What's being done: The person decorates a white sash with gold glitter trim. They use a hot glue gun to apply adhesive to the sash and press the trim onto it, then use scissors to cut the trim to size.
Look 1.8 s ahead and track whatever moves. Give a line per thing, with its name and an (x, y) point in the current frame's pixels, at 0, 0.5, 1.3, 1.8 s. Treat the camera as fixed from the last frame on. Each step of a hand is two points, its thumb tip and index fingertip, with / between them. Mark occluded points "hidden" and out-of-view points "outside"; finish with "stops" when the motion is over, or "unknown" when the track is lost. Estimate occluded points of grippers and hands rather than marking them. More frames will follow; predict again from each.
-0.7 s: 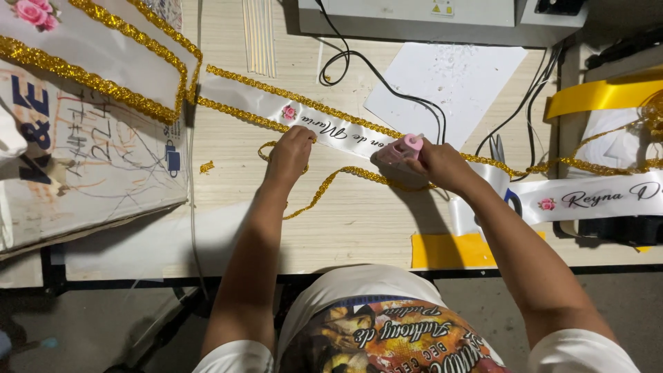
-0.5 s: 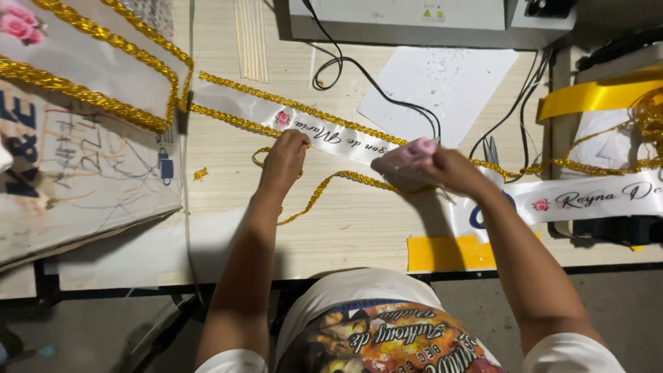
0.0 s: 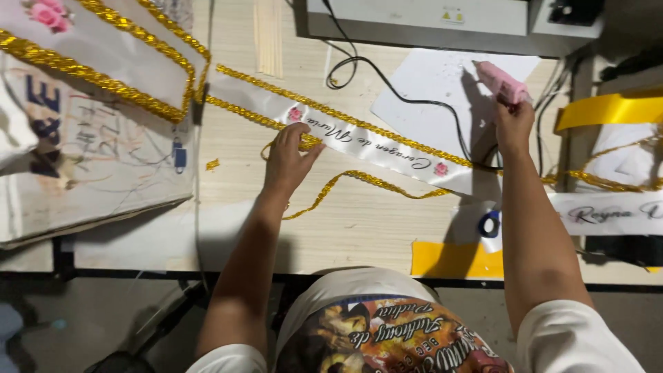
gold glitter trim strand: (331, 182) (326, 186) (340, 190) (340, 193)
left hand: (323, 147)/(308, 131) (273, 155)/(260, 141) (347, 187)/(345, 177) (317, 158)/(326, 141)
right hand: (493, 102)/(496, 99) (371, 176)/(368, 168) (345, 162)/(341, 176) (351, 171)/(345, 182)

